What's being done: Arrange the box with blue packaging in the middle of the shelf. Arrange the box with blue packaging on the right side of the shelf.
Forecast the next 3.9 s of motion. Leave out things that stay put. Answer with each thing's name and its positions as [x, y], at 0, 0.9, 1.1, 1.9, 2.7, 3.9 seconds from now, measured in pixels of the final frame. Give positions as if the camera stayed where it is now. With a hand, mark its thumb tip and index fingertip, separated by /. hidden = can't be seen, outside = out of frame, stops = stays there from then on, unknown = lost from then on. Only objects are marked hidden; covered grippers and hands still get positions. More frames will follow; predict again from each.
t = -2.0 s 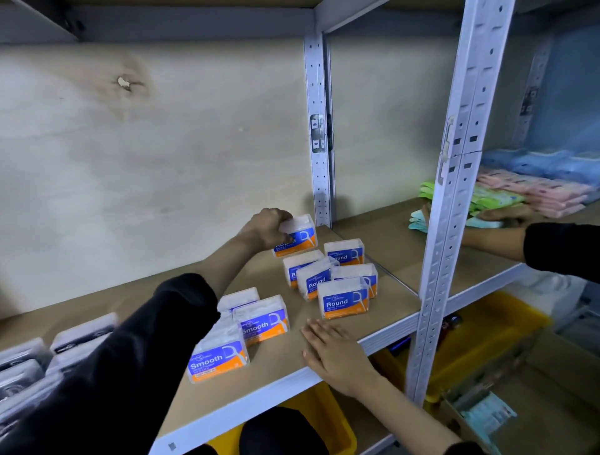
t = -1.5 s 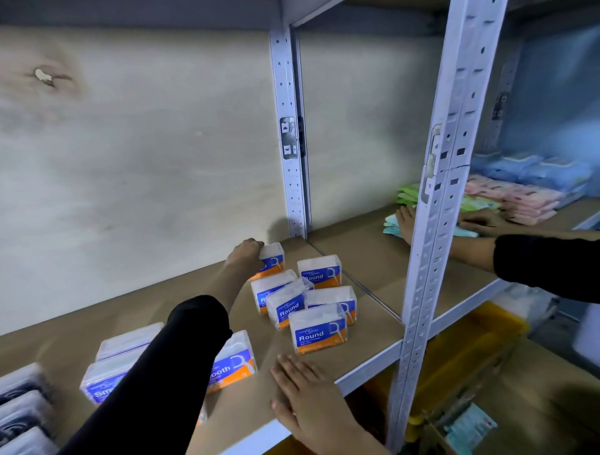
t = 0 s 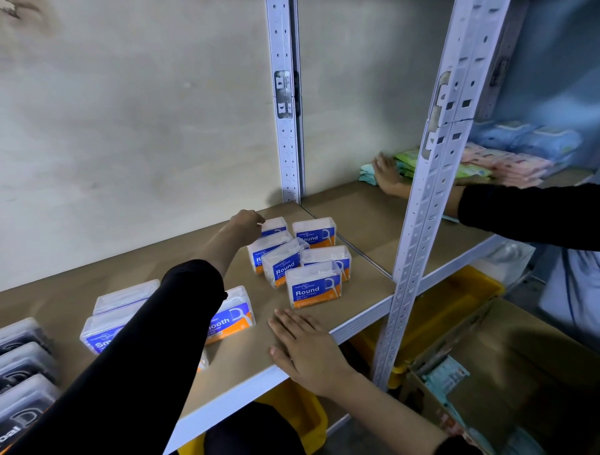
blue Round floss box: [315, 234] [315, 234] [314, 234] [304, 226] [300, 225] hidden
left hand: [257, 223]/[260, 218] [256, 214]/[255, 203] [265, 220]/[262, 207] [261, 231]/[260, 219] [261, 231]/[260, 218] [262, 250]/[265, 236]
right hand: [274, 329]/[273, 343] [306, 218]/[296, 203] [317, 228]/[307, 204] [308, 222]/[302, 211] [302, 219]/[293, 204] [287, 249]/[279, 236]

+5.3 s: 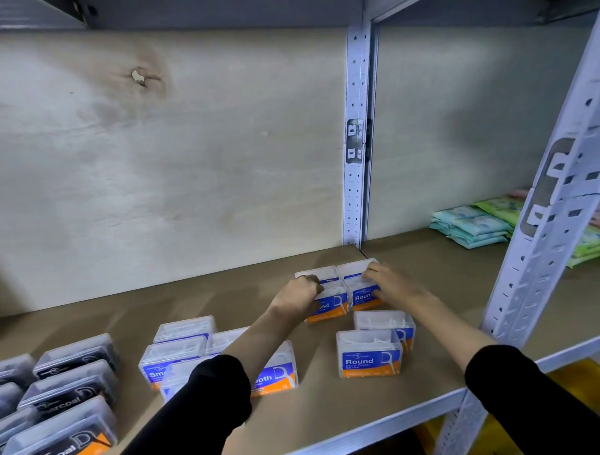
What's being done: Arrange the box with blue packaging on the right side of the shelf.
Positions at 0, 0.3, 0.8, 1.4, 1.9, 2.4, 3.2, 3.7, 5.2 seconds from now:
blue Round floss box: [356, 269] [356, 269] [351, 269] [341, 272] [339, 272] [339, 272] [347, 271] stops
blue Round floss box: [325, 302] [325, 303] [324, 303] [313, 302] [312, 303] [312, 302] [315, 295] stops
blue Round floss box: [367, 293] [366, 292] [368, 293] [358, 293] [356, 293] [356, 293] [355, 286] stops
blue Round floss box: [369, 354] [369, 354] [369, 354] [369, 354] [369, 354] [369, 354] [369, 354] [332, 334] [323, 317]
blue Round floss box: [386, 327] [386, 327] [386, 327] [386, 327] [386, 327] [386, 327] [384, 326] [379, 315] [365, 305]
left hand: [323, 298]/[323, 279] [324, 301]/[322, 269] [333, 310]/[323, 263] [320, 305]/[312, 267] [319, 305]/[311, 267] [319, 306]/[311, 267] [366, 354]/[362, 316] [328, 335]/[324, 303] [318, 315]/[316, 293]
right hand: [366, 286]/[357, 270] [364, 292]/[353, 262] [361, 299]/[343, 255] [349, 299]/[334, 262] [345, 300]/[331, 263] [346, 301]/[331, 260] [401, 333]/[386, 313] [385, 323]/[370, 287] [367, 304]/[352, 281]

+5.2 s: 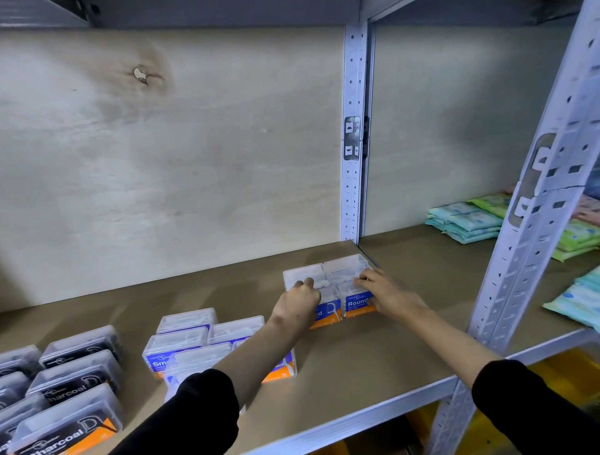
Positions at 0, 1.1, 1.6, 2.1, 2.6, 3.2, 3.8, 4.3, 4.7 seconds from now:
left hand: [316, 307]/[314, 286] [286, 265]/[286, 261] [297, 277]/[286, 272] [300, 275]/[285, 271] [337, 293]/[321, 263] [331, 300]/[323, 268] [322, 302]/[325, 284] [294, 293]/[296, 280] [190, 309]/[196, 297]
right hand: [363, 296]/[349, 274] [377, 247]/[373, 246] [361, 259]/[359, 253] [361, 262]/[362, 252] [345, 290]/[337, 260] [353, 288]/[345, 262] [359, 291]/[345, 276] [330, 286]/[320, 274] [242, 323]/[239, 302]

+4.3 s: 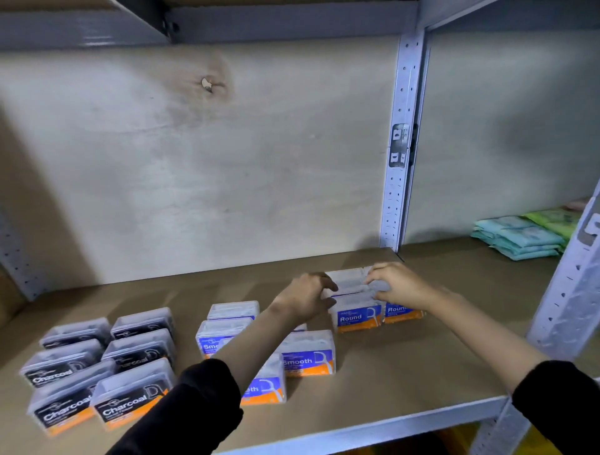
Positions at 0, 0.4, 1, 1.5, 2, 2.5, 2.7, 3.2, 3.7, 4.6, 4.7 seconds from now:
blue Smooth floss box: [233, 311] [233, 311] [239, 311] [218, 311] [217, 308] [217, 305] [218, 306] [212, 306] [212, 299] stops
blue Smooth floss box: [277, 324] [277, 324] [277, 320] [276, 303] [262, 299] [257, 298] [256, 299] [251, 298] stops
blue Smooth floss box: [223, 337] [223, 337] [223, 337] [223, 337] [223, 337] [223, 337] [223, 337] [223, 337] [222, 340] [206, 330] [205, 330]
blue Smooth floss box: [306, 354] [306, 354] [306, 354] [306, 354] [306, 354] [306, 354] [306, 354] [306, 354] [308, 354] [265, 316] [264, 315]
left hand: [335, 295]/[337, 283] [238, 301]/[242, 290] [228, 312]/[234, 298] [209, 307]/[219, 292] [213, 307]/[222, 288] [217, 301]/[225, 282] [216, 303]/[225, 284] [214, 303]/[226, 289] [212, 342]/[230, 316] [203, 331]/[216, 299] [204, 330]/[217, 300]
right hand: [371, 291]/[360, 278] [284, 319]/[282, 298] [280, 312]/[275, 298] [285, 297]/[279, 285] [270, 295]/[265, 279] [265, 293]/[260, 279] [264, 293]/[259, 279] [272, 298]/[267, 291] [299, 341]/[291, 323] [261, 315]/[255, 293] [263, 315]/[256, 292]

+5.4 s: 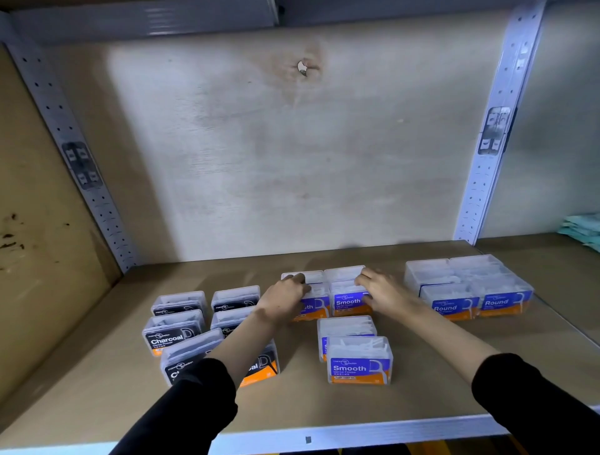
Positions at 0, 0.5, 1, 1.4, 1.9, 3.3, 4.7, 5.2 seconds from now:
blue Smooth floss box: [346, 330] [346, 330] [341, 333] [345, 338] [324, 331] [309, 319] stops
blue Smooth floss box: [359, 360] [359, 360] [358, 361] [380, 365] [400, 327] [356, 315] stops
left hand: [308, 300]/[312, 280] [307, 301]/[313, 279] [327, 317]/[334, 309] [333, 319]/[336, 311] [321, 324]/[323, 301] [299, 317]/[307, 295] [326, 315]/[319, 277] [323, 327]/[316, 265]
right hand: [359, 291]/[352, 276] [360, 290]/[352, 278] [353, 354]/[347, 327] [381, 368]/[370, 337] [402, 327]/[394, 307] [361, 311]/[347, 287] [339, 300]/[345, 280] [344, 324]/[338, 264]

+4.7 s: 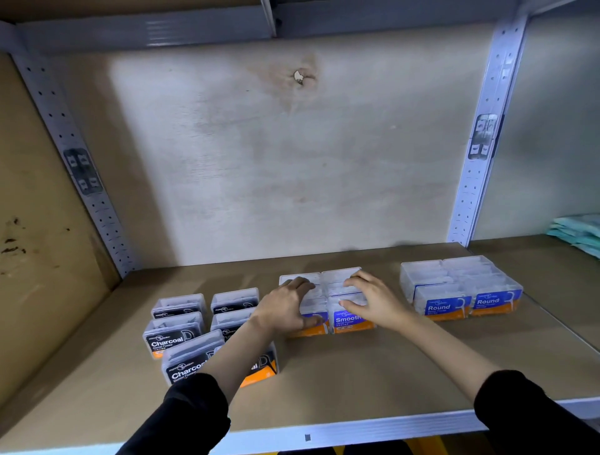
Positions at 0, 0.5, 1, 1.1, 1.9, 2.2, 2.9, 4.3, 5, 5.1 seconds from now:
black Charcoal floss box: [234, 301] [234, 301] [234, 301] [234, 301] [234, 301] [234, 301] [234, 301] [229, 300] [221, 300] [221, 300]
left hand: [323, 315]/[316, 278] [321, 328]/[313, 266] [321, 324]/[314, 268] [321, 324]/[314, 268] [320, 325]/[314, 270] [317, 314]/[311, 277] [227, 323]/[230, 305] [173, 303]/[181, 286] [172, 299]/[182, 284] [171, 298]/[183, 284]
right hand: [336, 300]/[342, 281] [341, 324]/[334, 266] [338, 321]/[332, 267] [338, 321]/[333, 268] [338, 320]/[332, 268] [335, 309]/[332, 273] [280, 326]/[273, 305] [231, 299]/[227, 281] [220, 300]/[223, 287] [219, 301]/[223, 287]

